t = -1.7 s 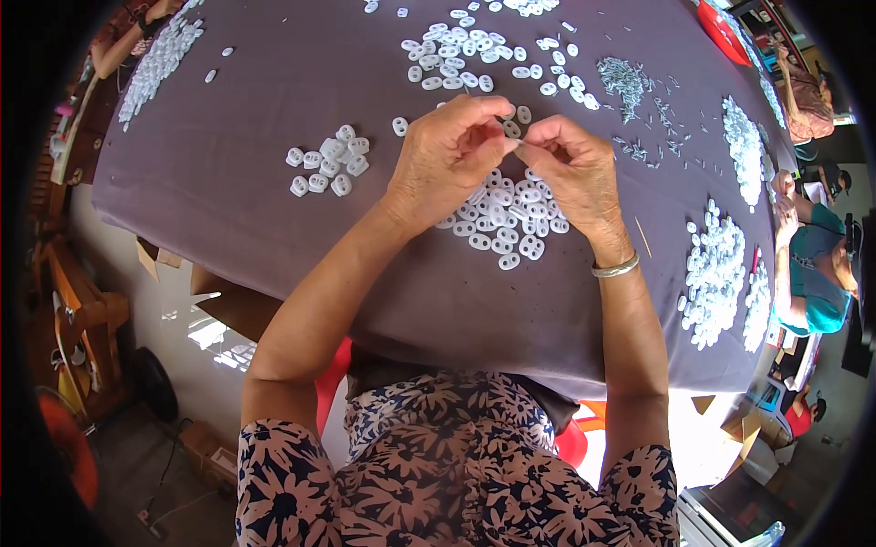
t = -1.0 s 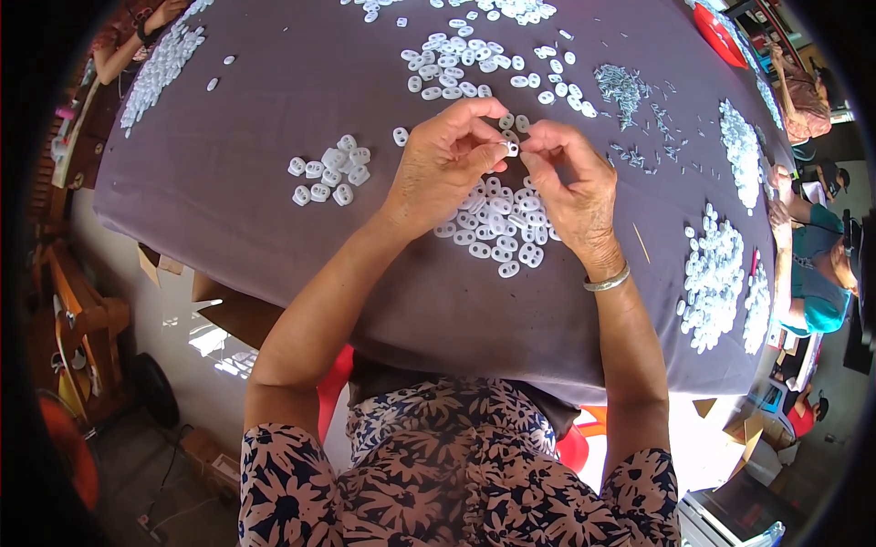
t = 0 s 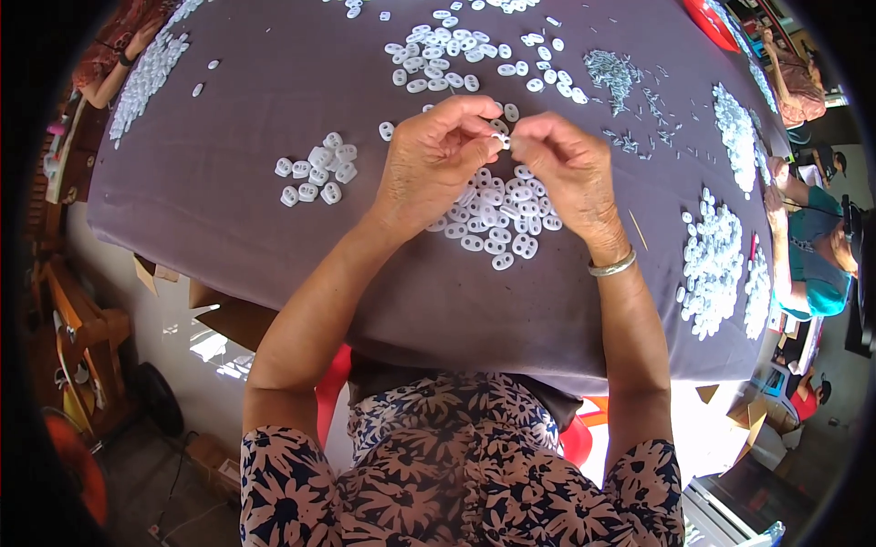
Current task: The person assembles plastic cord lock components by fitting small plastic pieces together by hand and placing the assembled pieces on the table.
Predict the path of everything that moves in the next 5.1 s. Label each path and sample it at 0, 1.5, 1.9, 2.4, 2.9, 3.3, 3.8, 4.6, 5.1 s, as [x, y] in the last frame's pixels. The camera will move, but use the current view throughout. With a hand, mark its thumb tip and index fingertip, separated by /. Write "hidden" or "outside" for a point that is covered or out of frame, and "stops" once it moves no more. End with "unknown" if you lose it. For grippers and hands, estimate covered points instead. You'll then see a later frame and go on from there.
white cord lock plunger: [502, 141] [506, 139] [503, 138] [492, 133] [490, 125] [473, 107] [479, 118] [478, 116] [473, 110]
left hand: [496, 144]/[500, 111] [500, 139]/[494, 101] [499, 140]/[491, 99] [489, 139]/[480, 98] [480, 128]/[474, 85] [466, 111]/[454, 69] [470, 120]/[464, 81] [470, 117]/[466, 83] [466, 114]/[462, 77]
right hand: [524, 137]/[523, 136] [516, 122]/[511, 115] [511, 123]/[504, 117] [503, 120]/[497, 119] [515, 111]/[503, 112] [545, 109]/[538, 106] [506, 137]/[508, 129] [540, 136]/[536, 130] [547, 178]/[544, 174]

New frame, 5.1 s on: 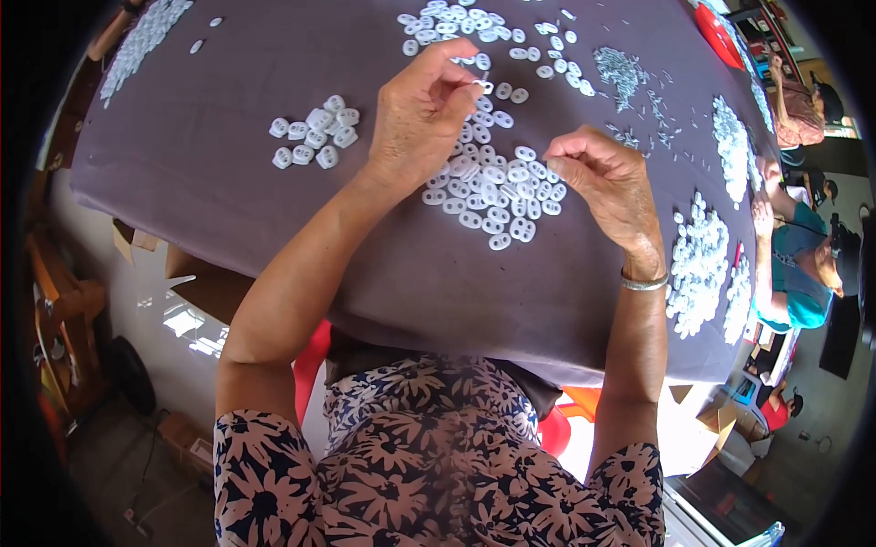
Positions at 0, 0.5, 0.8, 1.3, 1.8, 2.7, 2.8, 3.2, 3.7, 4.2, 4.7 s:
white cord lock plunger: [485, 88] [483, 86] [486, 93] [497, 103] [517, 132] stops
white oval cord lock housing: [553, 175] [553, 175] [553, 175] [571, 174] [569, 126] [527, 115] [529, 115] [526, 114] [526, 115] [518, 120] [515, 123]
left hand: [476, 91]/[478, 54] [475, 89]/[476, 54] [478, 96]/[483, 62] [487, 105]/[491, 67] [509, 130]/[514, 88] [505, 141]/[511, 92] [506, 141]/[511, 93] [505, 139]/[514, 93] [502, 138]/[515, 93] [502, 136]/[514, 93] [503, 137]/[504, 87]
right hand: [550, 163]/[549, 159] [567, 132]/[562, 127] [586, 163]/[584, 162] [571, 177]/[574, 168] [572, 131]/[572, 125] [535, 117]/[535, 109] [535, 117]/[535, 109] [534, 119]/[533, 108] [534, 119]/[535, 110] [529, 122]/[528, 113] [514, 144]/[514, 116]

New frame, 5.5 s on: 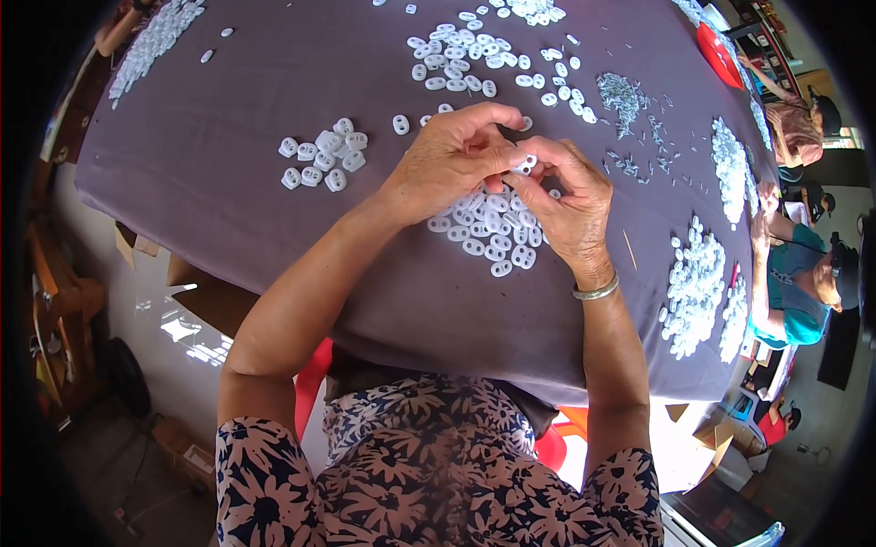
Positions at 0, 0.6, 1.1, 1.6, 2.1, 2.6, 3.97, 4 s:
white oval cord lock housing: [524, 163] [522, 167] [521, 190] [519, 185] [421, 115] hidden hidden hidden
pile of white oval housings: [498, 227] [498, 227] [498, 227] [498, 227] [498, 227] [498, 227] [470, 209] [459, 209]
left hand: [517, 153]/[527, 129] [516, 163]/[528, 138] [518, 179]/[543, 153] [514, 179]/[548, 160] [409, 104]/[418, 100] [329, 179]/[297, 122] [177, 271]/[173, 268] [179, 256]/[174, 253]
right hand: [513, 176]/[522, 143] [509, 184]/[522, 150] [502, 192]/[527, 187] [501, 190]/[522, 187] [587, 136]/[581, 169] [572, 139]/[580, 174] [477, 212]/[500, 171] [460, 232]/[478, 179]

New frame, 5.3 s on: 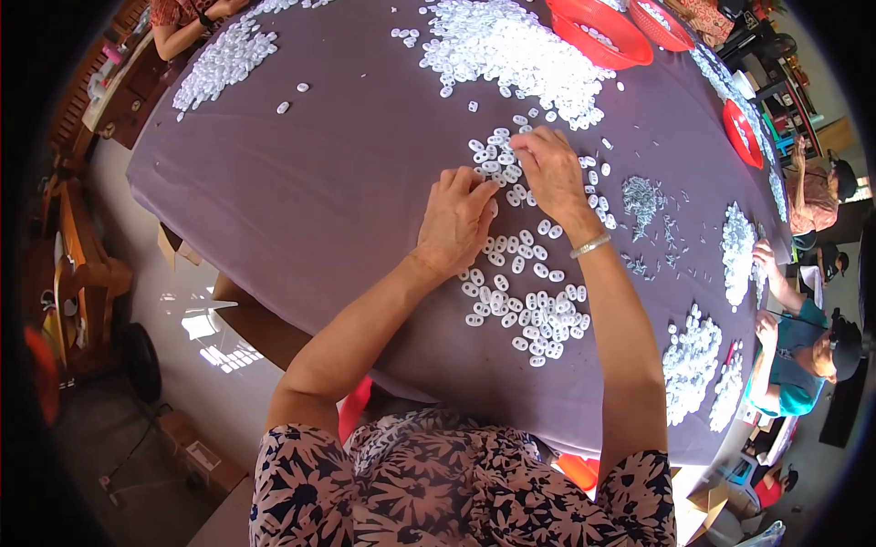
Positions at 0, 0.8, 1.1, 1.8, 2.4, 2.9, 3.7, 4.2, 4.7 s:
bunch of white plastic plungers: [506, 159] [604, 232] stops
white cord lock plunger: hidden [573, 215] [556, 224] [567, 250] [572, 259] [573, 258] [534, 197] [515, 184] [519, 187]
left hand: [486, 205]/[496, 186] [462, 193]/[477, 183] [463, 188]/[475, 182] [558, 258]/[567, 231] [564, 260]/[573, 243] [562, 258]/[572, 237] [527, 201]/[531, 183] [514, 184]/[511, 162] [516, 188]/[510, 162]
right hand: [520, 152]/[516, 146] [571, 214]/[572, 210] [556, 228]/[557, 218] [573, 253]/[573, 247] [575, 266]/[578, 261] [576, 263]/[580, 260] [601, 253]/[597, 252] [605, 247]/[596, 244] [550, 223]/[552, 219]

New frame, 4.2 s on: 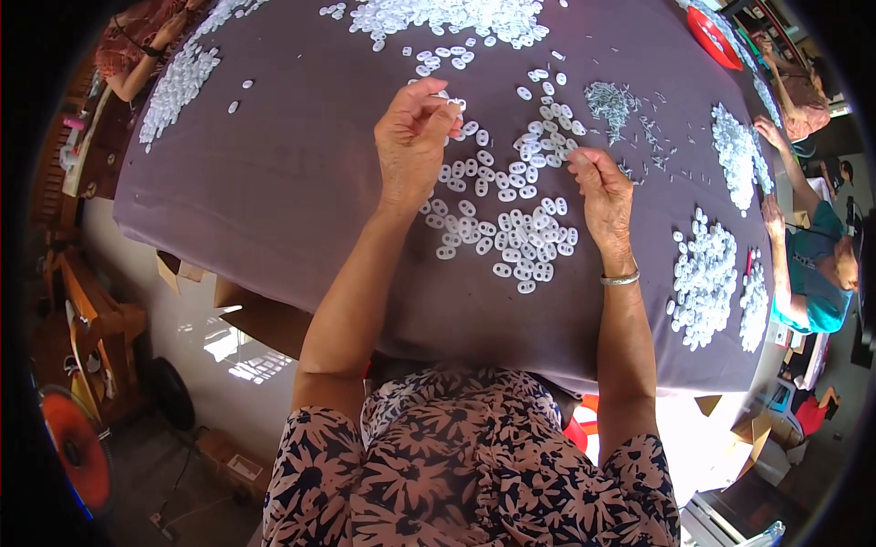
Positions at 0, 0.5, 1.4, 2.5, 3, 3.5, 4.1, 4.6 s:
white cord lock plunger: [457, 105] [465, 110] [515, 147] [515, 147] [515, 148] [514, 146] [500, 145] [501, 139]
small metal spring: hidden [504, 139] [523, 139] [517, 141] hidden hidden hidden [502, 129]
left hand: [455, 106]/[447, 86] [462, 112]/[450, 88] [512, 149]/[505, 116] [513, 150]/[505, 115] [511, 149]/[502, 115] [508, 148]/[499, 114] [499, 145]/[489, 116] [498, 140]/[480, 102]
right hand: [579, 155]/[570, 156] [511, 141]/[514, 137] [530, 132]/[530, 123] [521, 134]/[522, 130] [521, 134]/[521, 130] [521, 135]/[521, 134] [507, 134]/[507, 132] [582, 130]/[579, 130]

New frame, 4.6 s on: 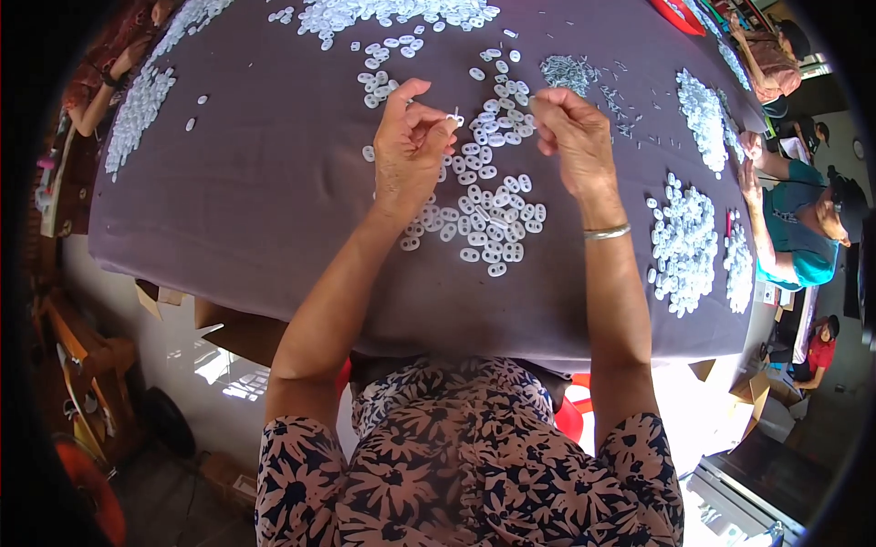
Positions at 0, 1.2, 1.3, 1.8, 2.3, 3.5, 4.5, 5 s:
white cord lock plunger: [456, 122] [451, 115] [459, 120] [461, 127] [470, 133] [474, 143] stops
white oval cord lock housing: hidden hidden hidden hidden [528, 156] [480, 126] [474, 131] [480, 137]
small metal spring: [456, 111] [452, 105] [460, 109] [463, 116] [471, 125] hidden hidden hidden
left hand: [453, 123]/[431, 86] [448, 118]/[434, 89] [453, 121]/[439, 93] [459, 129]/[448, 99] [464, 135]/[459, 106] [469, 147]/[461, 109] [467, 142]/[457, 104] [468, 138]/[464, 106]
right hand: [539, 103]/[536, 103] [508, 197]/[506, 188] [511, 190]/[511, 183] [527, 157]/[533, 150] [533, 156]/[537, 150] [485, 123]/[486, 120] [477, 137]/[477, 127] [478, 147]/[479, 131]

